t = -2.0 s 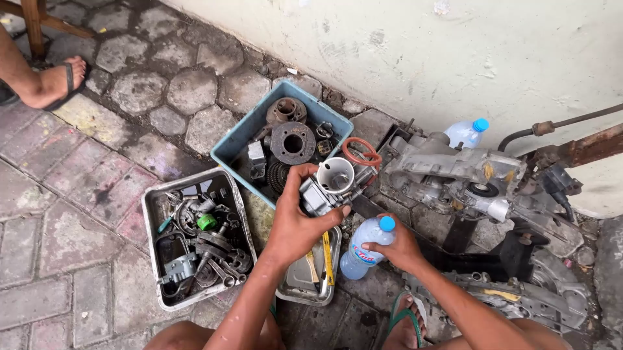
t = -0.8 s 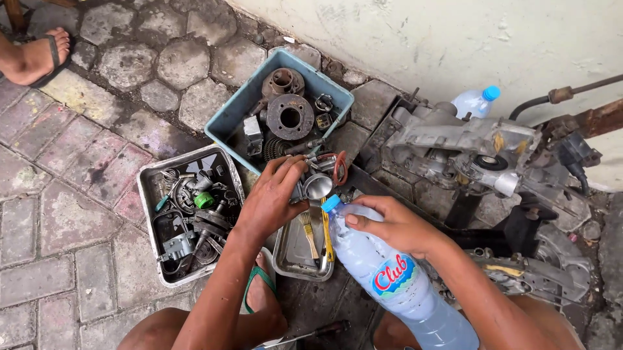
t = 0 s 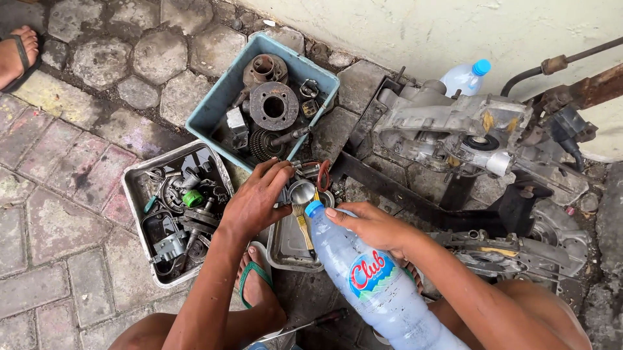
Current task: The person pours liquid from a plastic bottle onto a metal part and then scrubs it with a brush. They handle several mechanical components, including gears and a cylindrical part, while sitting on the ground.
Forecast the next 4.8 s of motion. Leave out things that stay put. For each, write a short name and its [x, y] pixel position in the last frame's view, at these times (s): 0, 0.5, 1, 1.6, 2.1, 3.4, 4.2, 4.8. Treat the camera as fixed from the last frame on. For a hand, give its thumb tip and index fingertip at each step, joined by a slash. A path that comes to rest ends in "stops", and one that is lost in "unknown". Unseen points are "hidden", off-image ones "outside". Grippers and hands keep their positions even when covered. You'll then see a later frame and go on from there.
carburetor with red hose: [301, 186] [299, 188] [303, 186] [303, 183] [302, 191] [275, 156] [293, 166] [287, 163]
Club plastic bottle with blue cap: [378, 282] [375, 286] [372, 287] [372, 285] [374, 285] [367, 180] [379, 195] [372, 203]
left hand: [290, 210]/[292, 177] [287, 209]/[291, 178] [288, 206]/[293, 176] [297, 209]/[290, 175] [302, 217]/[293, 177] [287, 166]/[266, 160] [287, 147]/[293, 163] [298, 154]/[282, 166]
right hand: [330, 203]/[332, 220] [327, 204]/[322, 225] [331, 204]/[322, 224] [333, 207]/[325, 224] [329, 208]/[322, 223] [373, 185]/[395, 150] [392, 206]/[390, 169] [374, 200]/[379, 174]

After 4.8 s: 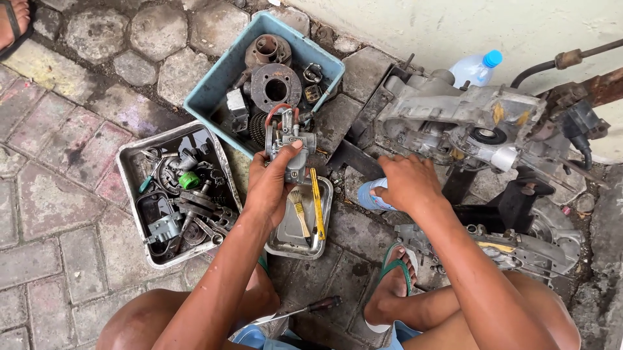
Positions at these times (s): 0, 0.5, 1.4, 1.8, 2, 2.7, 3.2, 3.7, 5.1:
carburetor with red hose: [290, 150] [294, 164] [315, 154] [313, 145] [313, 136] [344, 127] [335, 126] [334, 123] [336, 131]
Club plastic bottle with blue cap: [373, 194] [397, 189] stops
left hand: [303, 140]/[285, 152] [294, 149]/[286, 166] [328, 178]/[304, 156] [322, 165]/[301, 151] [318, 156]/[299, 145] [332, 137]/[326, 131] [326, 139]/[323, 128] [330, 135]/[326, 130] [330, 144]/[326, 140]
right hand: [376, 191]/[382, 165] [308, 166]/[317, 152] [301, 157]/[310, 142] [301, 154]/[309, 142] [299, 145]/[309, 138] [329, 136]/[337, 136] [328, 136]/[336, 122] [323, 126]/[337, 117] [333, 129]/[346, 123]

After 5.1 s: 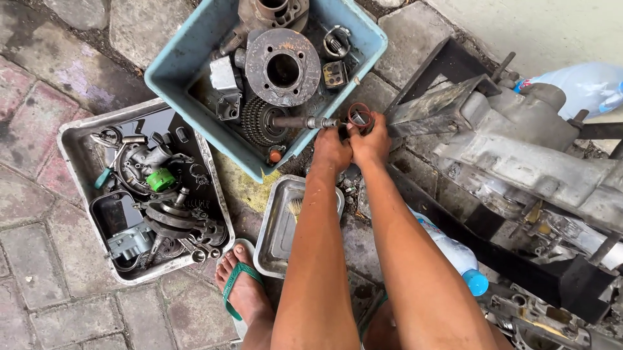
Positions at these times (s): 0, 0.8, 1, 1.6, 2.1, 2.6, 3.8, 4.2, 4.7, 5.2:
carburetor with red hose: [357, 123] [342, 139] stops
metal intake manifold with reed valve: [335, 75] [335, 75] [335, 75] [335, 75] [335, 75] [335, 75] [328, 68] [336, 30] [408, 143] outside
gear on a shaft: [273, 122] [273, 122] [273, 122] [254, 115] [247, 117] hidden [239, 129] stops
left hand: [347, 140]/[341, 130] [356, 172]/[346, 175] [345, 182]/[335, 181] [299, 129]/[291, 112] [236, 106]/[232, 96] [269, 81]/[254, 67] [310, 118]/[307, 104] [317, 92]/[317, 79] [353, 196]/[381, 95] outside/[431, 320]
right hand: [354, 122]/[372, 115] [368, 100]/[374, 101] [356, 90]/[361, 93] [292, 110]/[297, 111] [239, 99]/[233, 91] [330, 89]/[335, 90] [326, 92]/[333, 54] [339, 70]/[348, 11] [408, 146]/[443, 148] [458, 318]/outside

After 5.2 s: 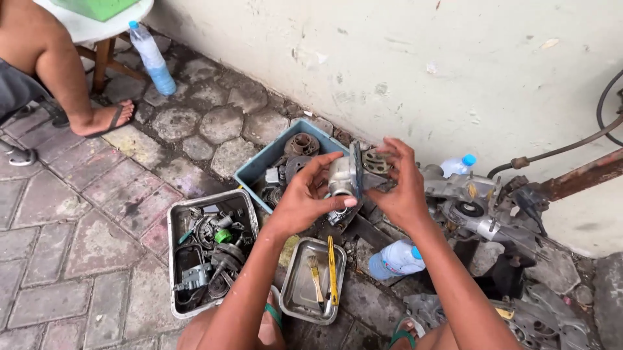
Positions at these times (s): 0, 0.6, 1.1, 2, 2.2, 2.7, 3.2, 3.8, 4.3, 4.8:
metal intake manifold with reed valve: [354, 172] [346, 185] [363, 180] [344, 199] [342, 193] [357, 193] [369, 198] [355, 199] [304, 173] [302, 190]
left hand: [355, 207]/[341, 155] [337, 222]/[337, 169] [336, 214]/[343, 155] [327, 202]/[344, 181] [322, 205]/[337, 178] [336, 213]/[345, 182] [374, 217]/[378, 183] [371, 234]/[367, 174] [323, 199]/[303, 159] [311, 221]/[298, 179]
right hand: [366, 189]/[389, 140] [377, 187]/[375, 160] [386, 195]/[388, 182] [355, 230]/[361, 209] [356, 220]/[367, 203] [363, 217]/[366, 198] [383, 222]/[372, 209] [376, 211]/[369, 249] [374, 191]/[351, 211] [366, 198]/[353, 207]

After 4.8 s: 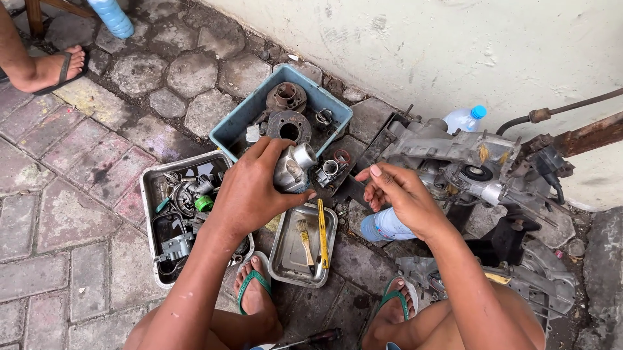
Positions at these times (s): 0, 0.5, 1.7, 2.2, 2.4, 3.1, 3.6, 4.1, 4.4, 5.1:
Club plastic bottle with blue cap: [387, 226] [387, 226] [387, 226] [387, 226] [383, 225] [379, 220] [440, 180] [367, 270] [353, 289] [331, 286]
metal intake manifold with reed valve: [294, 167] [326, 175] [286, 195] [284, 188] [285, 185] [305, 169] [296, 156] [280, 169] [274, 170] [288, 186]
left hand: [307, 197]/[292, 146] [326, 206]/[325, 152] [291, 228]/[277, 184] [282, 192]/[272, 171] [284, 190]/[275, 169] [309, 168]/[295, 155] [282, 135]/[310, 141] [283, 159]/[280, 137] [285, 177]/[281, 152] [290, 170]/[268, 164]
right hand: [373, 169]/[358, 178] [353, 185]/[346, 173] [319, 223]/[322, 216] [402, 227]/[429, 192] [393, 226]/[416, 196] [379, 228]/[392, 212] [537, 170]/[510, 122] [381, 212]/[360, 218] [356, 240]/[344, 250] [339, 241]/[319, 258]

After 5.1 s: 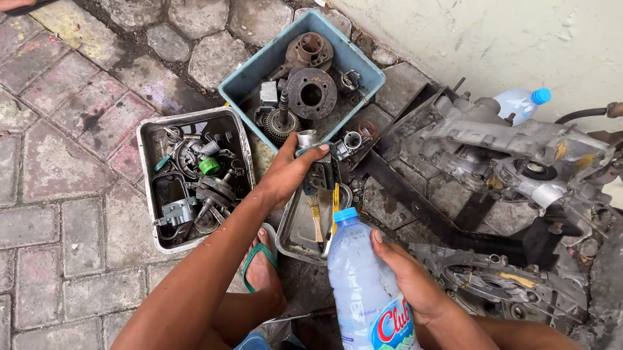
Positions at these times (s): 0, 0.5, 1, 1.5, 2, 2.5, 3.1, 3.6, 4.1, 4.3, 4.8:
Club plastic bottle with blue cap: [369, 292] [362, 291] [355, 300] [362, 297] [366, 293] [369, 296] [375, 297] [374, 297] [367, 300] [369, 299] [373, 300]
metal intake manifold with reed valve: [316, 163] [324, 168] [332, 169] [338, 167] [335, 160] [329, 159] [345, 161] [340, 168] [343, 177] [347, 185] [362, 192]
left hand: [325, 147]/[293, 133] [336, 146]/[301, 141] [329, 167]/[327, 152] [331, 179]/[340, 143] [347, 160]/[345, 146] [325, 128]/[334, 120] [357, 182]/[350, 146] [351, 186]/[351, 150] [336, 189]/[348, 155] [326, 175]/[356, 163] [357, 176]/[371, 173]
right hand: [375, 235]/[346, 249] [370, 236]/[342, 255] [362, 249]/[341, 266] [375, 244]/[345, 269] [378, 240]/[346, 264] [378, 246]/[348, 256] [382, 247]/[358, 261] [380, 245]/[353, 260] [374, 249]/[348, 266] [375, 246]/[349, 268] [382, 253]/[360, 269]

